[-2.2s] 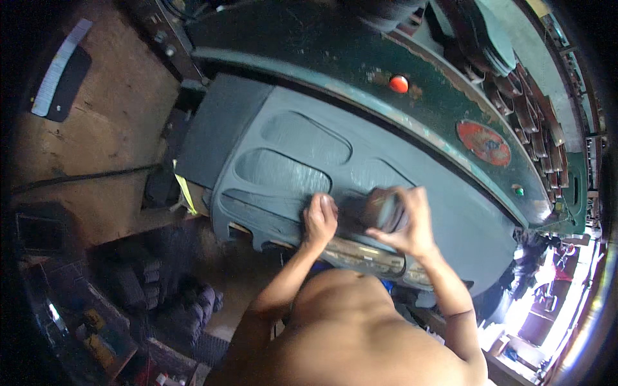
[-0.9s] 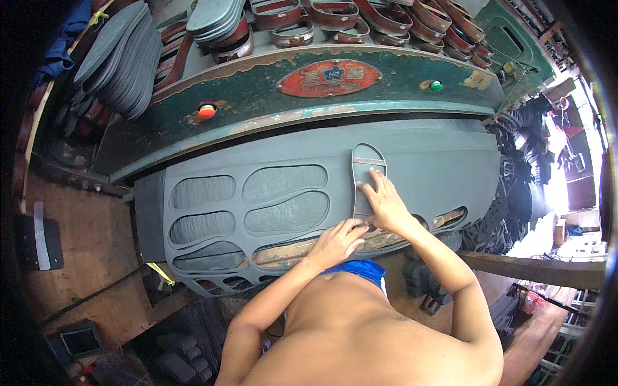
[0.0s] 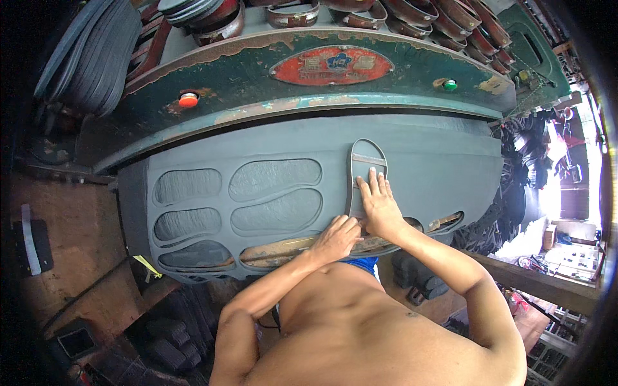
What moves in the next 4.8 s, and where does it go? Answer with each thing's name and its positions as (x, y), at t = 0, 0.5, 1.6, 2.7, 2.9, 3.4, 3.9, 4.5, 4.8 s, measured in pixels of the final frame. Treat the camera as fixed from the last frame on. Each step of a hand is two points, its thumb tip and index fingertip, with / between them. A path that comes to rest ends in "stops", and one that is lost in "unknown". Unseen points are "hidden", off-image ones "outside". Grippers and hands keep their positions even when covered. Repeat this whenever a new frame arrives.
metal sole-shaped cutting die: (367, 179) (364, 187) (368, 187) (433, 182) (416, 184) (425, 185) stops
stack of gray rubber soles: hidden hidden hidden (316, 208) (331, 196) (339, 207) (341, 206) (374, 180) (359, 184)
small stack of gray rubber soles: (191, 10) (191, 10) (191, 10) (191, 10) (191, 10) (191, 10) (191, 10) (191, 10) outside
left hand: (360, 240)/(355, 235) (357, 242)/(352, 238) (374, 243)/(370, 238) (290, 249)/(285, 225) (314, 232)/(304, 208) (314, 225)/(300, 199) (318, 222)/(307, 206) (264, 125)/(246, 104) outside/(165, 21)
right hand: (367, 222)/(361, 178) (366, 207)/(366, 181) (365, 204)/(371, 185) (430, 187)/(432, 180) (412, 192)/(411, 173) (367, 214)/(364, 191) (362, 215)/(371, 191) (380, 194)/(379, 173) (363, 199)/(363, 177)

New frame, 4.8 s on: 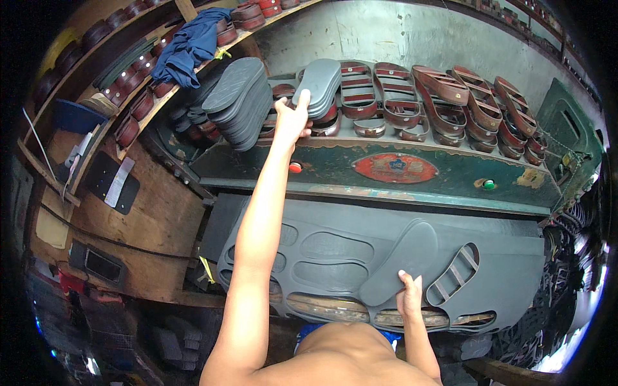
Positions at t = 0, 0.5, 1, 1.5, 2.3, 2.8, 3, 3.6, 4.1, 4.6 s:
stack of gray rubber soles: (402, 262) (392, 254) (409, 262) (396, 273) (391, 225) (301, 90) (307, 88) (324, 115) (405, 252) (384, 268)
left hand: (307, 91)/(288, 100) (362, 280)/(360, 260) (376, 296)/(371, 256) (369, 295)/(365, 255) (356, 261)/(351, 219) (291, 84)/(292, 90) (294, 81)/(295, 87) (276, 129)/(311, 132) (381, 277)/(375, 253) (377, 300)/(365, 282)
right hand: (401, 274)/(407, 259) (408, 273)/(390, 255) (415, 283)/(435, 253) (412, 298)/(434, 248) (427, 292)/(455, 261) (423, 308)/(447, 284) (424, 305)/(445, 283) (411, 292)/(433, 269) (425, 283)/(422, 255) (393, 272)/(392, 266)

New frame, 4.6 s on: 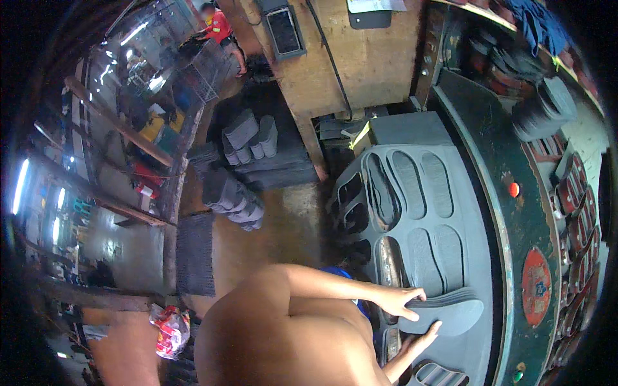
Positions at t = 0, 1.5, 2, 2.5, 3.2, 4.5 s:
large gray rubber sheet with cutouts: (430, 285) (430, 285) (430, 285) (430, 285) (430, 285) (422, 305)
stack of gray rubber soles: (441, 312) (444, 320) (445, 342) (443, 344) (441, 344) (588, 215)
left hand: (413, 321)/(424, 300) (432, 301)/(428, 318) (416, 334)/(441, 316) (417, 340)/(444, 322) (420, 344)/(447, 311) (561, 188)/(556, 174)
right hand: (441, 322)/(439, 315) (434, 359)/(448, 351) (429, 362)/(446, 337) (432, 347)/(443, 340) (421, 377)/(442, 335) outside

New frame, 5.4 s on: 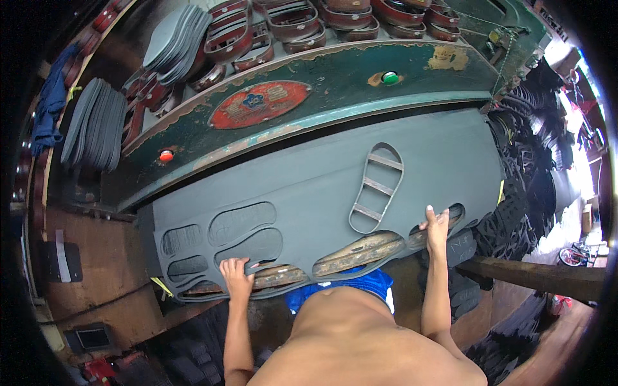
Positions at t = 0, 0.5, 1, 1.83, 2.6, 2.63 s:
large gray rubber sheet with cutouts: (323, 207) (317, 187) (312, 195) (221, 296) stops
stack of gray rubber soles: (178, 43) (178, 43) (178, 43) (183, 38) (267, 309) (263, 315)
left hand: (255, 269)/(246, 259) (222, 230)/(213, 224) (230, 223)/(216, 211) (173, 31)/(177, 47) (284, 357)/(263, 336) (282, 363)/(261, 342)
right hand: (429, 206)/(440, 203) (392, 163)/(412, 166) (392, 163)/(402, 158) (392, 198)/(392, 185) (294, 304)/(273, 292) (290, 309)/(270, 299)

